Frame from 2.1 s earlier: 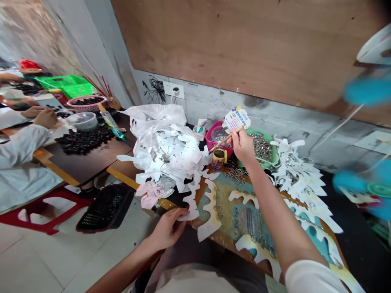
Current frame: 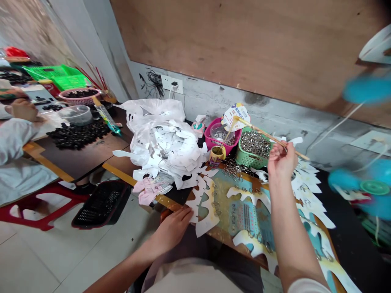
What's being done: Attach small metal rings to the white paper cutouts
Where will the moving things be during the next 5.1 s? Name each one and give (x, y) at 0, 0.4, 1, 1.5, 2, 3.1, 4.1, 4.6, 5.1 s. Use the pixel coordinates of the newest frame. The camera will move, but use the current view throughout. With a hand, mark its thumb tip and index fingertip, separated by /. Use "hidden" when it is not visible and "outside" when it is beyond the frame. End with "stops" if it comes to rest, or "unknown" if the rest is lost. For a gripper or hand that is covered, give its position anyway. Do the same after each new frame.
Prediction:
long wooden glue brush: (271, 138) (266, 138) (271, 147) (261, 168) (247, 148) (218, 213) (203, 251) (210, 264) (213, 265)
white scalloped paper cutout: (197, 199) (189, 181) (192, 183) (191, 193) (192, 195) (197, 200) stops
left hand: (183, 223)/(196, 214) (176, 191)/(180, 183) (184, 206)/(194, 192) (192, 220)/(194, 203) (189, 230)/(193, 202) (200, 221)/(199, 207) (191, 220)/(195, 209) stops
right hand: (292, 140)/(283, 143) (283, 138)/(274, 141) (286, 151)/(278, 148) (273, 166)/(264, 167) (270, 163)/(263, 164) (218, 214)/(217, 220) (205, 263)/(198, 248) (206, 277)/(202, 272) (211, 259)/(201, 249)

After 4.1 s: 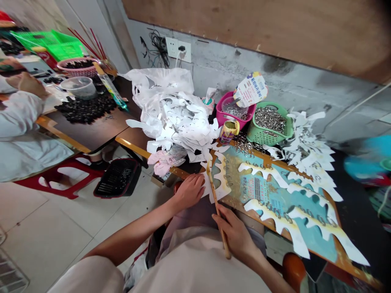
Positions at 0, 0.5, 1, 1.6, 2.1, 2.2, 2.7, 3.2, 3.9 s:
long wooden glue brush: (218, 212) (226, 220) (230, 220) (253, 167) (244, 166) (244, 163) (242, 166) (241, 168) (255, 175)
left hand: (204, 188)/(207, 179) (204, 188)/(207, 178) (204, 188)/(207, 178) (203, 188)/(206, 177) (203, 188)/(205, 177) (203, 188)/(205, 177) (204, 190)/(206, 179) (203, 196)/(205, 188) (202, 190)/(203, 190)
right hand: (220, 221)/(213, 209) (223, 229)/(219, 226) (227, 216)/(218, 208) (253, 164)/(248, 164) (240, 162)/(238, 165) (241, 160)/(238, 162) (238, 161)/(237, 165) (240, 164)/(238, 168) (257, 170)/(253, 172)

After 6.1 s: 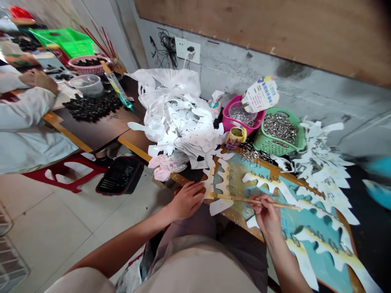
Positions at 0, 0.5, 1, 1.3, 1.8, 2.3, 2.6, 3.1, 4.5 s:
long wooden glue brush: (254, 202) (252, 194) (255, 192) (258, 189) (257, 192) (254, 199) (258, 189) (260, 184) (258, 204)
left hand: (201, 200)/(201, 201) (201, 200)/(202, 200) (201, 200)/(203, 199) (200, 199)/(203, 199) (200, 199)/(203, 199) (200, 200)/(202, 200) (200, 200)/(203, 199) (206, 211)/(203, 200) (203, 200)/(206, 195)
right hand: (261, 200)/(260, 201) (255, 192)/(254, 194) (256, 189)/(256, 192) (261, 187)/(260, 189) (262, 190)/(261, 193) (260, 195)/(260, 198) (260, 187)/(259, 190) (258, 181)/(257, 182) (252, 199)/(248, 202)

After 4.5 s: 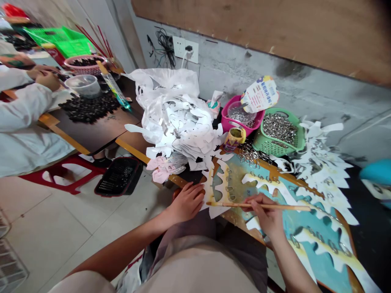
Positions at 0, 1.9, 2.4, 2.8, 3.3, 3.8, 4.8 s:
long wooden glue brush: (258, 206) (298, 142) (281, 118) (265, 123) (286, 111) (293, 171) (253, 169)
left hand: (202, 202)/(205, 197) (202, 202)/(205, 197) (201, 198)/(205, 197) (215, 174)/(215, 169) (230, 143)/(229, 133) (229, 147)/(229, 134) (201, 180)/(208, 179)
right hand: (251, 201)/(247, 204) (290, 139)/(285, 144) (269, 115)/(268, 121) (257, 122)/(257, 127) (274, 111)/(272, 116) (300, 164)/(296, 165) (249, 167)/(248, 170)

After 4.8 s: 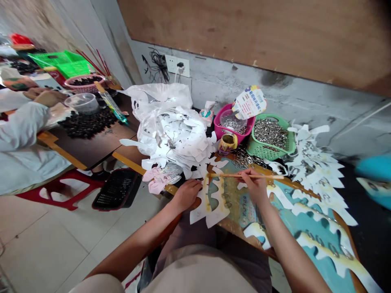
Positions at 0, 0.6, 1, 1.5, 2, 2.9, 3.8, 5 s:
long wooden glue brush: (246, 176) (242, 181) (243, 184) (244, 182) (244, 180) (245, 180) (246, 186) (248, 190)
right hand: (242, 174)/(241, 177) (239, 176)/(239, 180) (241, 177)/(241, 182) (242, 179)/(241, 183) (241, 176)/(241, 180) (243, 177)/(241, 180) (244, 182)/(243, 186) (245, 186)/(244, 191)

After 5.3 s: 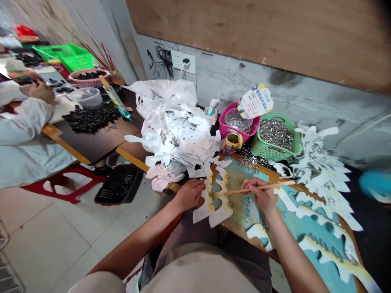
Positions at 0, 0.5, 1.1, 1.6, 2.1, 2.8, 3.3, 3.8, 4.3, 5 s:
long wooden glue brush: (252, 189) (252, 188) (250, 186) (249, 181) (247, 177) (247, 177) (245, 179) (247, 183) (247, 184) (251, 183)
left hand: (202, 190)/(208, 186) (201, 190)/(208, 186) (201, 190)/(208, 186) (202, 190)/(206, 183) (201, 189)/(206, 183) (201, 190)/(206, 183) (201, 191)/(207, 182) (200, 190)/(208, 173) stops
right hand: (250, 186)/(248, 190) (250, 185)/(249, 189) (248, 182)/(246, 185) (248, 178)/(246, 181) (246, 173)/(244, 176) (245, 174)/(243, 176) (245, 178)/(245, 177) (244, 185)/(244, 184) (243, 184)/(242, 183) (245, 182)/(243, 182)

